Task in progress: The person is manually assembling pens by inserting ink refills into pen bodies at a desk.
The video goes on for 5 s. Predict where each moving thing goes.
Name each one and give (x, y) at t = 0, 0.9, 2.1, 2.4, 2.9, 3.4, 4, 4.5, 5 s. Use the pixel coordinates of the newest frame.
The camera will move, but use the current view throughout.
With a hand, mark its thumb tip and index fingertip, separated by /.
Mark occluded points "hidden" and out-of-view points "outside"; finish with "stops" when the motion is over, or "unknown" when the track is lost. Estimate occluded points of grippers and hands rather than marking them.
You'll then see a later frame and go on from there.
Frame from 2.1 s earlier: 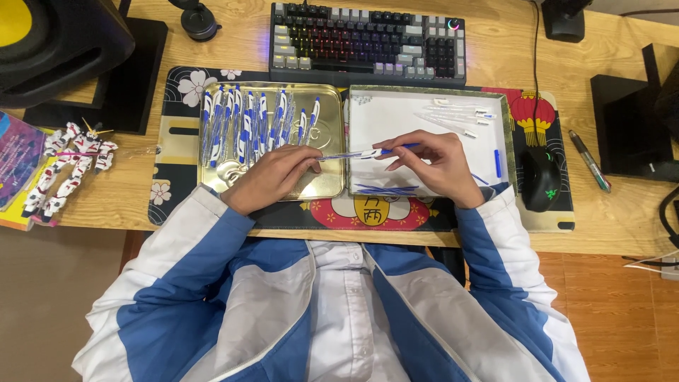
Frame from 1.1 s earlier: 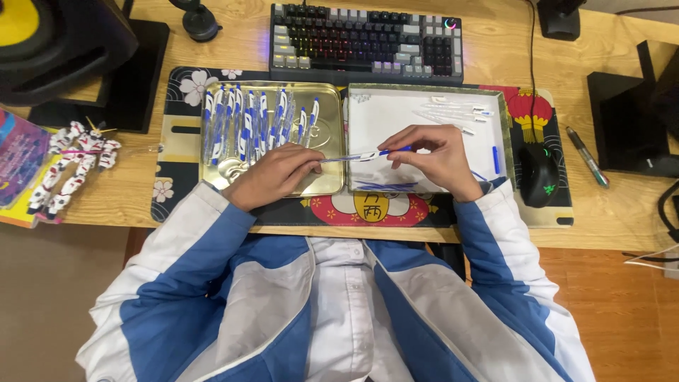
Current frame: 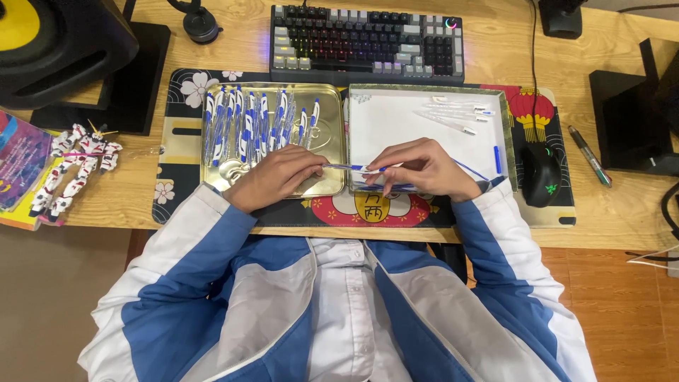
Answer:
blue and white pen: (350, 168) (349, 165) (311, 126) (321, 133) (329, 134) (314, 123) stops
clear pen barrel with white clip: (446, 122) (446, 122) (446, 122) (446, 122) (451, 123) (456, 124) (451, 120) (429, 128) (417, 135)
left hand: (315, 166)/(331, 162) (316, 169)/(330, 160) (302, 153)/(312, 131) (310, 161)/(317, 141) (322, 173)/(332, 154) (320, 170)/(319, 145) (312, 164)/(319, 143) stops
right hand: (385, 174)/(368, 169) (364, 174)/(360, 161) (389, 138)/(383, 114) (394, 133)/(390, 121) (417, 134)/(416, 122) (414, 138)/(415, 124) (413, 139)/(415, 122) (411, 140)/(406, 125) (415, 136)/(415, 130)

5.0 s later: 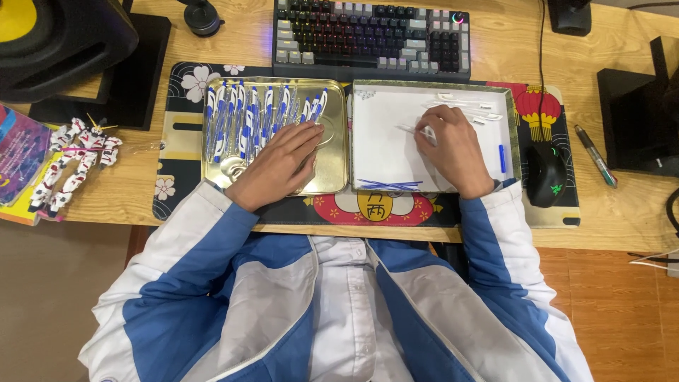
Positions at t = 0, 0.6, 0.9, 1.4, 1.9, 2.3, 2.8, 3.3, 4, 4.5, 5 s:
clear pen barrel with white clip: (422, 133) (382, 132) (355, 145) (343, 150) (350, 137) (352, 144) (351, 151) (352, 155) (352, 160) (351, 148) (339, 127)
left hand: (313, 160)/(323, 139) (314, 157)/(334, 141) (315, 159)/(328, 148) (319, 160)/(329, 143) (311, 148)/(321, 138) (315, 151)/(323, 144) (317, 156)/(323, 148) (318, 158)/(325, 150) (317, 160)/(326, 152) (315, 155)/(323, 146) (303, 140)/(312, 128)
right hand: (419, 133)/(420, 127) (383, 139)/(376, 128) (354, 153)/(339, 143) (349, 158)/(334, 150) (390, 108)/(382, 110) (359, 149)/(353, 121) (360, 154)/(356, 118) (363, 140)/(360, 106) (383, 126)/(376, 118) (377, 132)/(373, 123) (389, 107)/(384, 102)

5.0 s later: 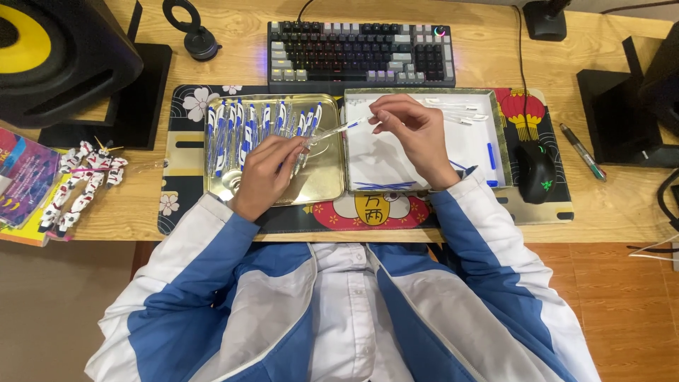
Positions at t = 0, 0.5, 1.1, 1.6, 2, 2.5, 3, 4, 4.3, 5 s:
clear pen barrel with white clip: (331, 133) (332, 130) (337, 135) (338, 134) (338, 137) (333, 163) (336, 162) (330, 145) stops
blue ink refill: hidden hidden hidden hidden hidden hidden (383, 185) (412, 117) (407, 114) (398, 123)
small blue pen plunger: (352, 125) (350, 124) (343, 132) (343, 132) (346, 141) (348, 152) (351, 161) hidden hidden hidden
left hand: (299, 149)/(307, 137) (297, 147)/(305, 137) (299, 149)/(308, 139) (298, 149)/(310, 138) (302, 150)/(310, 141) (312, 166)/(323, 156) (313, 166)/(325, 156) (306, 160)/(319, 148) stops
right hand: (378, 113)/(373, 109) (379, 113)/(371, 110) (371, 125)/(366, 118) (376, 118)/(373, 113) (362, 136)/(361, 122) (357, 171)/(345, 145) (380, 191)/(381, 181) (407, 117)/(405, 119) (406, 111)/(397, 115) (395, 119)/(388, 126)

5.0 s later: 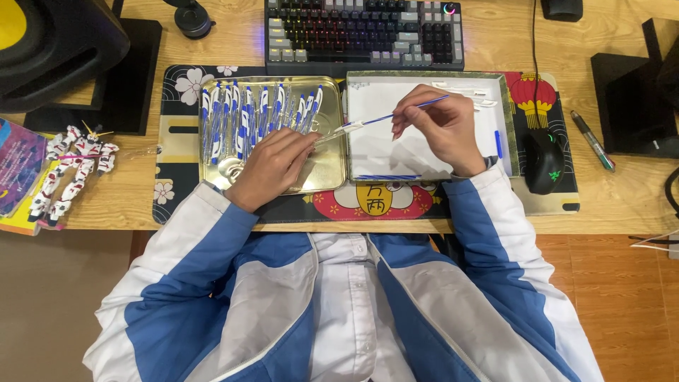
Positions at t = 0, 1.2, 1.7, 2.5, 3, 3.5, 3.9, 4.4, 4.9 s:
clear pen barrel with white clip: (333, 135) (336, 145) (338, 143) (336, 146) (338, 148) stops
blue ink refill: hidden (460, 163) (465, 139) (418, 155) (407, 176) (409, 180) (420, 175) stops
left hand: (308, 148)/(321, 137) (317, 158)/(324, 144) (318, 156)/(326, 142) (311, 155)/(325, 145) (316, 157)/(325, 148) stops
right hand: (403, 107)/(394, 113) (464, 169)/(470, 167) (473, 144)/(475, 141) (416, 163)/(418, 151) (401, 180)/(399, 172) (410, 180)/(401, 178) (482, 171)/(479, 161) (479, 173)/(488, 173) (482, 183)/(482, 181)

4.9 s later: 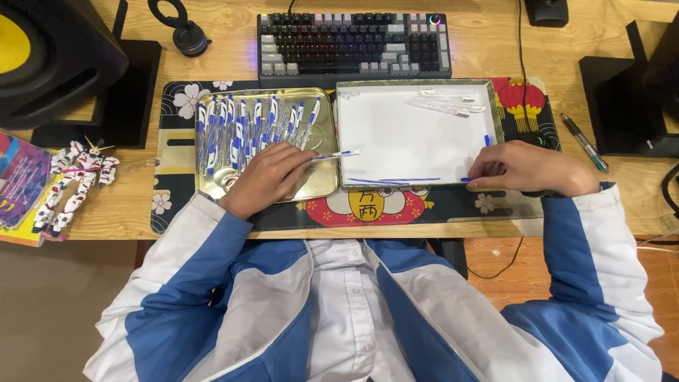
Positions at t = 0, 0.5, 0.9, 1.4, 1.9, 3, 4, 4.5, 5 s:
blue pen grip cap: (474, 179) (476, 171) (414, 133) (395, 135) (379, 153) (383, 151) (381, 155) stops
right hand: (470, 186)/(472, 184) (473, 178)/(470, 173) (397, 139)/(392, 127) (388, 137)/(374, 138) (372, 155)/(363, 140) (365, 153)/(356, 144) (365, 160)/(354, 149) (363, 162)/(352, 151) (361, 163)/(349, 156)

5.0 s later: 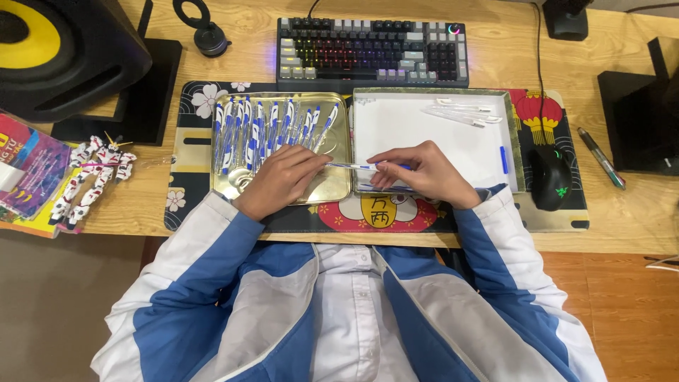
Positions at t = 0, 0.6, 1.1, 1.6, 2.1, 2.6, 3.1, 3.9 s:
blue pen grip cap: (396, 167) (403, 169) (402, 174) (397, 170) (393, 170) (380, 169) (376, 173) hidden
right hand: (378, 170)/(366, 162) (383, 174)/(369, 163) (386, 177)/(367, 169) (380, 172)/(366, 160) (378, 175)/(372, 166) (394, 165)/(359, 165) (386, 174)/(358, 168) (373, 189)/(360, 181)

